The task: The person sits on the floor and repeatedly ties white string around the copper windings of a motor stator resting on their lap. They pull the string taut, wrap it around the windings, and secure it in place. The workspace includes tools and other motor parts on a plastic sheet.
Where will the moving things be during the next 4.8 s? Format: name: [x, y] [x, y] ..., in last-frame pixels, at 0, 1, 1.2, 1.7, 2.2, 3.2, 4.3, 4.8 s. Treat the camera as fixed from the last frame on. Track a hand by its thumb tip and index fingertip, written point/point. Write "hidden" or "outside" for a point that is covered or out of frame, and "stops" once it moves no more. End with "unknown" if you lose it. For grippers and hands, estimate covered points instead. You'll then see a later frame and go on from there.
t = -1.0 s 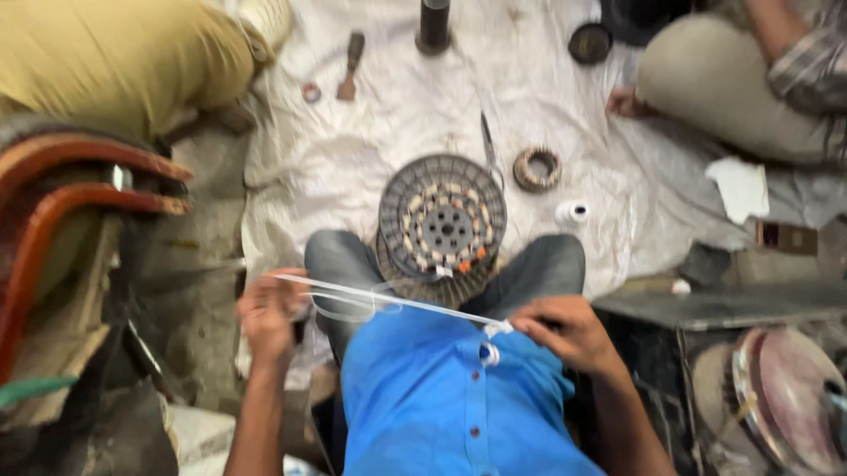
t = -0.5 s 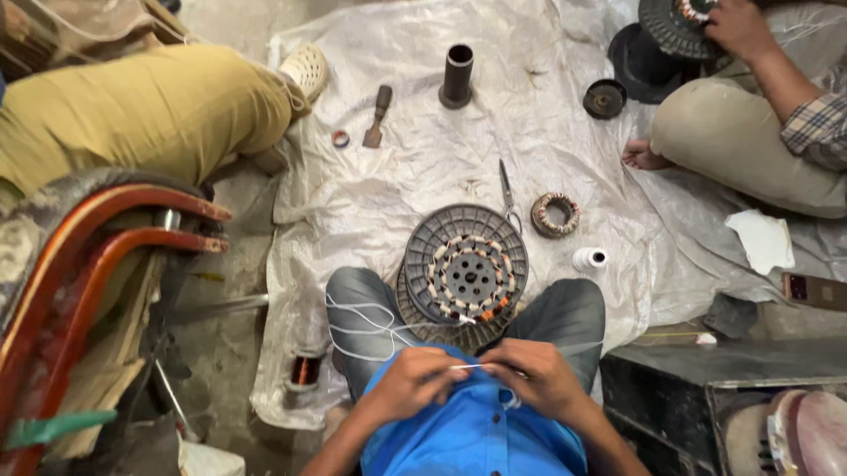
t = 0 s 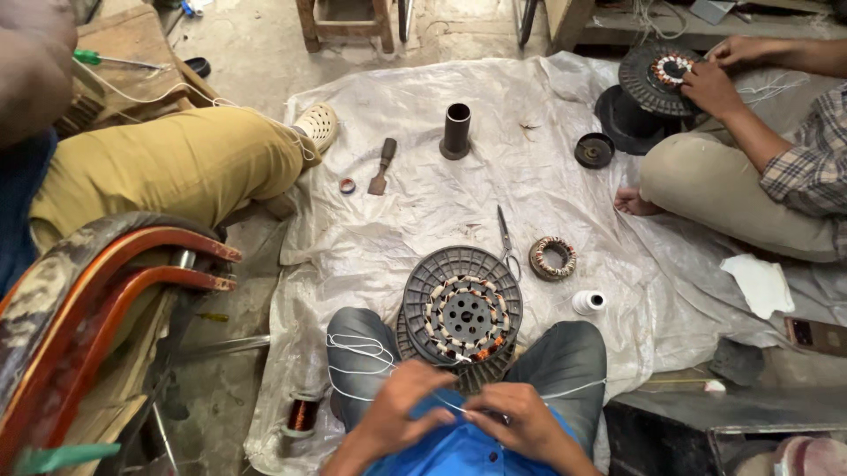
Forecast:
white string: [386, 366] [458, 387] [452, 375] [399, 377] [382, 350] [376, 346] [377, 353] [446, 373]
left hand: [440, 406]/[438, 379] [434, 388]/[436, 384] [411, 386]/[412, 389] [474, 446]/[460, 436] [459, 377]/[452, 362] [452, 360]/[437, 349] [457, 374]/[452, 367] [476, 429]/[480, 415]
right hand: [472, 416]/[474, 408] [505, 399]/[506, 391] [534, 379]/[529, 367] [574, 333]/[574, 320] [479, 372]/[475, 360] [483, 340]/[484, 333] [473, 345]/[475, 323] [448, 438]/[439, 410]

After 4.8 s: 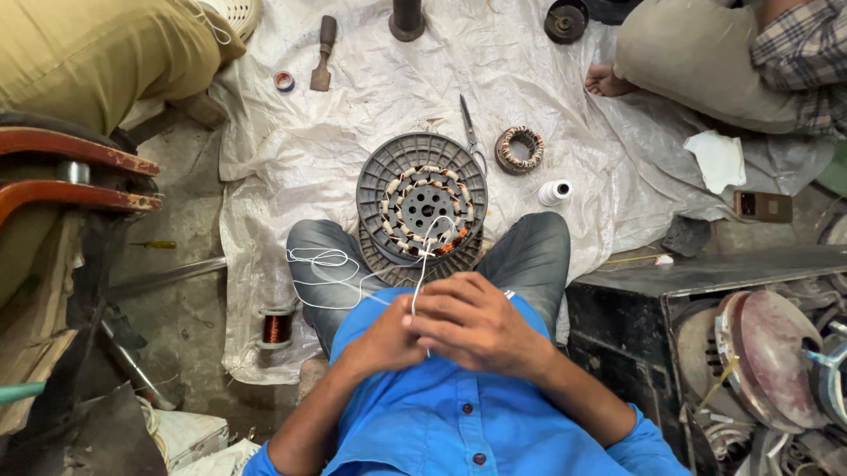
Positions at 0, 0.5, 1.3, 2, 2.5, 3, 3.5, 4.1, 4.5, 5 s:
white string: [418, 284] [423, 290] [436, 298] [432, 300] [446, 313] [450, 321] [448, 329] [458, 339] [468, 350] [446, 342]
left hand: [451, 336]/[455, 322] [450, 367]/[455, 358] [477, 366]/[484, 355] [448, 329]/[455, 331] [443, 337]/[455, 311] [458, 360]/[465, 361] [427, 307]/[444, 294] [440, 341]/[451, 328] [444, 344]/[447, 351] [431, 313]/[438, 307]
right hand: [424, 348]/[413, 324] [447, 345]/[441, 318] [451, 287]/[442, 281] [471, 286]/[479, 304] [468, 322]/[467, 323] [453, 278]/[451, 293] [488, 384]/[491, 379] [455, 325]/[460, 330] [456, 283]/[464, 309] [475, 385]/[475, 384]

